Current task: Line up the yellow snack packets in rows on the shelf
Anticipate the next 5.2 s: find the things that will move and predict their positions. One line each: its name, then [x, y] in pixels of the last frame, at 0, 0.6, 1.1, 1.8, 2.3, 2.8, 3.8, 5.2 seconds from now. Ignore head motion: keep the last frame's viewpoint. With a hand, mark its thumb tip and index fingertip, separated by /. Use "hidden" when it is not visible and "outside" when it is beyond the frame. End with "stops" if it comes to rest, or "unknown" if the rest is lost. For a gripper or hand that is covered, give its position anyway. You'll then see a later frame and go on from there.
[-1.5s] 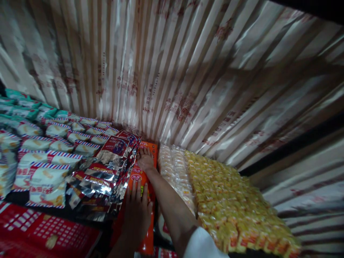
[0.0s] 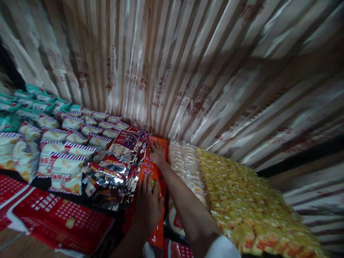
left hand: [160, 195]/[158, 180] [167, 199]/[162, 183] [160, 231]/[166, 212] outside outside outside [95, 178]/[105, 170] [122, 157]/[119, 144]
right hand: [150, 150]/[150, 143] [153, 152]/[151, 146] [164, 178]/[161, 171] [115, 235]/[116, 222] [106, 226]/[104, 215] [125, 196]/[125, 187] [131, 157]/[131, 156] [132, 153]/[132, 149]

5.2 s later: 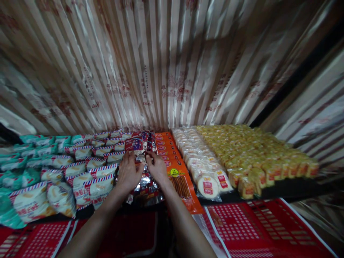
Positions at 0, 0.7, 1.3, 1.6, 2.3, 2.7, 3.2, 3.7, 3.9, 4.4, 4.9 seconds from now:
left hand: [141, 162]/[134, 152] [140, 165]/[135, 151] [139, 168]/[136, 152] [144, 176]/[136, 157] [132, 170]/[131, 153] [132, 170]/[130, 154] [132, 170]/[131, 154] [132, 170]/[131, 154] [132, 170]/[132, 154] [134, 170]/[133, 154] [140, 168]/[137, 154]
right hand: [148, 155]/[146, 152] [151, 150]/[147, 153] [148, 156]/[146, 151] [147, 155]/[143, 150] [146, 157]/[144, 150] [147, 156]/[143, 151] [146, 157]/[145, 150] [143, 156]/[140, 151] stops

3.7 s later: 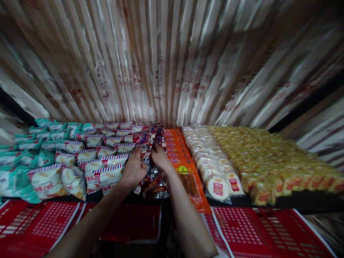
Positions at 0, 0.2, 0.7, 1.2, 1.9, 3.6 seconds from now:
left hand: [142, 163]/[142, 147] [142, 162]/[142, 147] [144, 163]/[143, 148] [150, 162]/[147, 147] [156, 159]/[150, 145] unknown

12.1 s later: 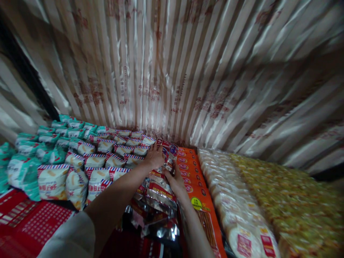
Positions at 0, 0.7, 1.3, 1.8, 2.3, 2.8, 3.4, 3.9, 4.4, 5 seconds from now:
left hand: [163, 154]/[162, 147] [163, 154]/[162, 147] [163, 154]/[160, 146] [164, 154]/[162, 147] [170, 155]/[171, 151] [168, 154]/[168, 153] [165, 156]/[169, 151] [166, 155]/[166, 149] [170, 158]/[169, 151] [164, 160]/[162, 155]

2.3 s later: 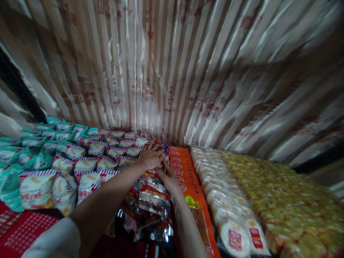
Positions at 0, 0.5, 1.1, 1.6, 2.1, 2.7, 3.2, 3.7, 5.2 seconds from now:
left hand: [163, 154]/[164, 151] [161, 154]/[162, 152] [159, 156]/[162, 151] [159, 155]/[160, 149] [163, 158]/[162, 151] [157, 160]/[155, 155] [157, 168]/[154, 158] [156, 173]/[153, 162] [156, 183]/[154, 170]
right hand: [157, 167]/[161, 159] [158, 167]/[164, 156] [164, 165]/[166, 158] stops

